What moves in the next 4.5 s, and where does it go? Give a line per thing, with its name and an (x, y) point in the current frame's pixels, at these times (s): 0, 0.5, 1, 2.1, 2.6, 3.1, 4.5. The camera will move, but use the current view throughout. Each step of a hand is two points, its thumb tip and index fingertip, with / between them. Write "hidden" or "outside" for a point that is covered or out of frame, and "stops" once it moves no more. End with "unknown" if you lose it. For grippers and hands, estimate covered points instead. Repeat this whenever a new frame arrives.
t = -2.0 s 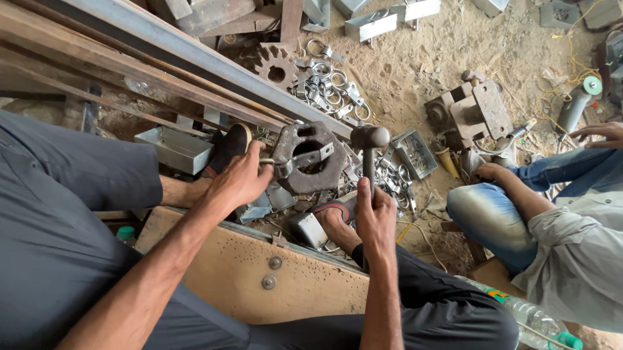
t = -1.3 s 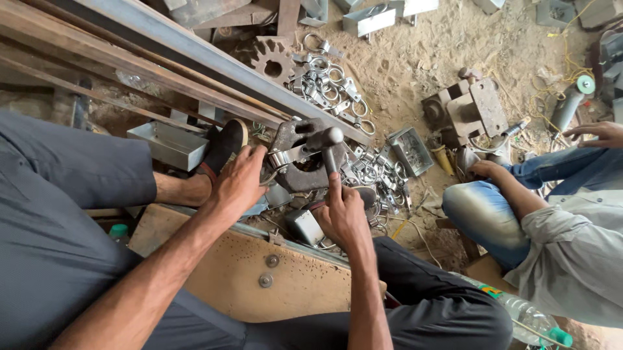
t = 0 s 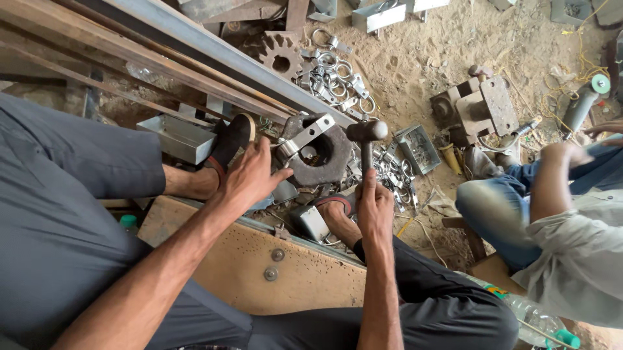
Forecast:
hammer with dark metal handle: (367, 157) (342, 162) (354, 154) (357, 159) (345, 156) (344, 154) (348, 162)
left hand: (291, 171)/(262, 136) (289, 177)/(269, 144) (288, 176)/(268, 145) (272, 155)/(268, 135) (282, 179)/(273, 134) (278, 183)/(274, 135) (285, 182)/(280, 132)
right hand: (372, 171)/(358, 200) (348, 178)/(343, 207) (359, 171)/(349, 200) (364, 173)/(351, 200) (346, 171)/(342, 182) (345, 169)/(343, 186) (347, 180)/(347, 189)

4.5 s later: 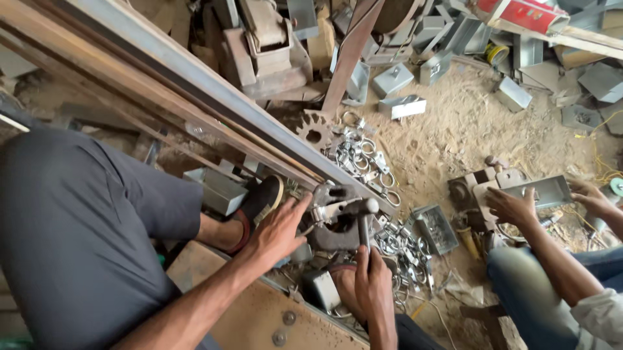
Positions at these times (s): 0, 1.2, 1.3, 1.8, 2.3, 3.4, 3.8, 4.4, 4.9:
hammer with dark metal handle: (364, 231) (342, 229) (346, 226) (350, 229) (344, 232) (357, 233) (368, 230) (354, 232) (355, 230)
metal strap latch with ring: (322, 213) (310, 218) (313, 220) (311, 219) (312, 223) (304, 227) (314, 223) stops
left hand: (303, 244)/(304, 198) (303, 245)/(300, 202) (302, 246)/(300, 203) (300, 246)/(299, 203) (298, 250)/(301, 206) (295, 248)/(286, 207) (304, 244)/(299, 207) (307, 239)/(305, 205) (305, 236)/(304, 209)
right hand: (363, 249)/(362, 257) (337, 248)/(345, 251) (341, 248)/(349, 250) (346, 243)/(344, 263) (340, 247)/(337, 261) (354, 246)/(354, 266) (365, 245)/(356, 262) (353, 247)/(351, 262) (357, 247)/(353, 248)

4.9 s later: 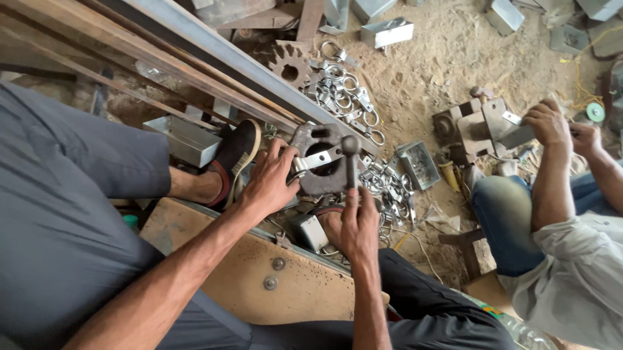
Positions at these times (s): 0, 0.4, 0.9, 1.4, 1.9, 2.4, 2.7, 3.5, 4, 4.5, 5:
hammer with dark metal handle: (351, 172) (339, 183) (343, 187) stops
metal strap latch with ring: (304, 163) (275, 137) (310, 164) (316, 204) (319, 200) (318, 198) (317, 202) (318, 195) (318, 187) stops
left hand: (296, 181)/(293, 153) (279, 161)/(287, 146) (303, 178)/(297, 186) (329, 210)/(316, 211) (325, 209)/(311, 211) (324, 205)/(310, 209) (324, 209)/(311, 214) (322, 201)/(306, 206) (309, 189)/(295, 187) (313, 186)/(296, 186) (319, 188)/(299, 187)
right hand: (352, 191)/(348, 192) (341, 206)/(378, 177) (347, 193)/(344, 175) (352, 186)/(345, 192) (354, 194)/(349, 180) (348, 191)/(343, 189) (347, 193)/(341, 191) (343, 189)/(344, 184) (343, 196)/(347, 177) (343, 191)/(345, 180) (343, 189)/(345, 180)

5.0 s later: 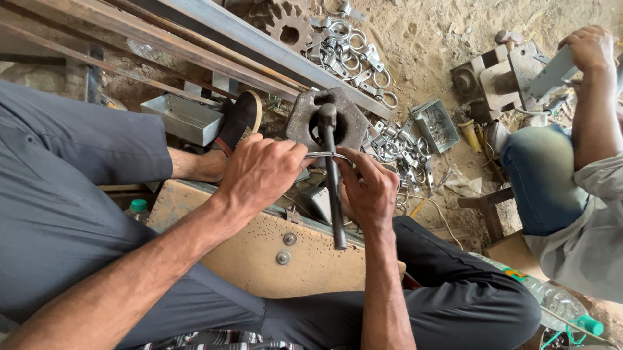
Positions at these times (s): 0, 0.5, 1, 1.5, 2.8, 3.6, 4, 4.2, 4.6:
metal strap latch with ring: (311, 155) (316, 146) (300, 143) (318, 152) (311, 151) (319, 167) (289, 152) (297, 164) (295, 164)
small flat metal piece: hidden hidden hidden hidden (363, 144) (351, 144) (402, 149) (446, 225) outside
left hand: (312, 160)/(290, 160) (305, 146)/(304, 132) (291, 130)/(305, 115) (310, 148)/(302, 147) (325, 165)/(326, 134) (325, 182)/(344, 143) (310, 157)/(312, 153) (311, 153)/(323, 153) (310, 144)/(318, 162)
right hand: (339, 159)/(340, 149) (338, 163)/(354, 138) (341, 160)/(344, 140) (353, 152)/(347, 142) (371, 143)/(360, 149) (362, 145)/(349, 152) (411, 151)/(399, 151) (465, 230)/(446, 226) outside

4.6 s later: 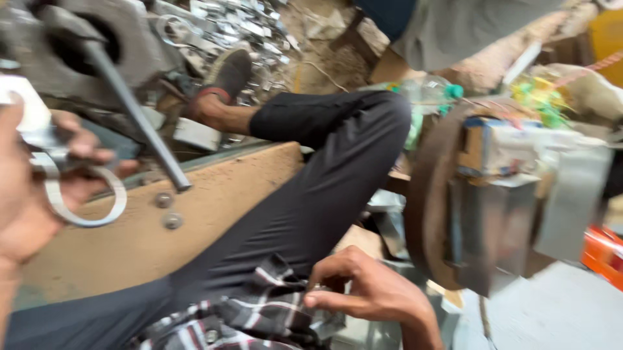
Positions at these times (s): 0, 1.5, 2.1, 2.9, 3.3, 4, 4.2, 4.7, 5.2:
hammer with dark metal handle: (122, 89) (141, 94) (167, 55) (156, 55) (152, 34) (186, 17) outside outside (185, 18)
metal strap latch with ring: (44, 156) (16, 120) (63, 61) (65, 66) (67, 68) outside outside outside (44, 67)
left hand: (39, 116)/(73, 131) (49, 138)/outside (90, 91)/(33, 57) (89, 89)/(24, 48) (94, 90)/(28, 49) outside outside outside (76, 91)/(6, 54)
right hand: (311, 299)/(318, 294) (150, 153)/(146, 106) (151, 124)/(159, 61) (168, 115)/(140, 59) (155, 105)/(136, 46) (186, 62)/(182, 72) outside (183, 29)/(195, 47) (176, 62)/(175, 74)

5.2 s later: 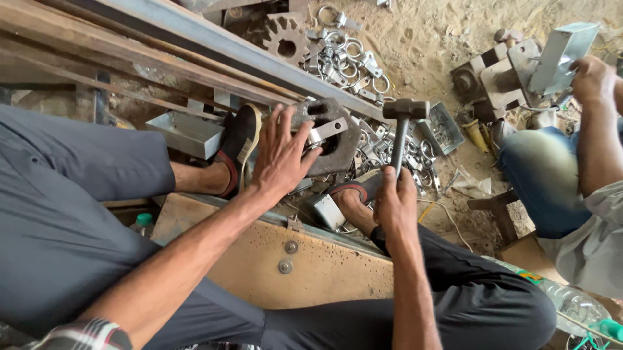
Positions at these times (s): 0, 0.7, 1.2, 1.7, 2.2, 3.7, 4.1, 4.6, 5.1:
hammer with dark metal handle: (400, 141) (364, 147) (357, 146) (355, 142) (357, 148) (367, 143) (364, 146) (367, 137) (361, 125)
left hand: (320, 153)/(307, 121) (320, 144)/(299, 106) (320, 144)/(300, 105) (319, 141)/(300, 104) (320, 141)/(300, 104) (274, 152)/(282, 137) (286, 164)/(290, 162) (298, 175)/(294, 171) (303, 171)/(295, 173)
right hand: (389, 171)/(380, 175) (358, 186)/(359, 197) (356, 188)/(364, 190) (356, 177)/(364, 187) (360, 185)/(366, 193) (364, 171)/(364, 187) (364, 169)/(357, 185) (370, 164)/(356, 180) (364, 161)/(358, 174)

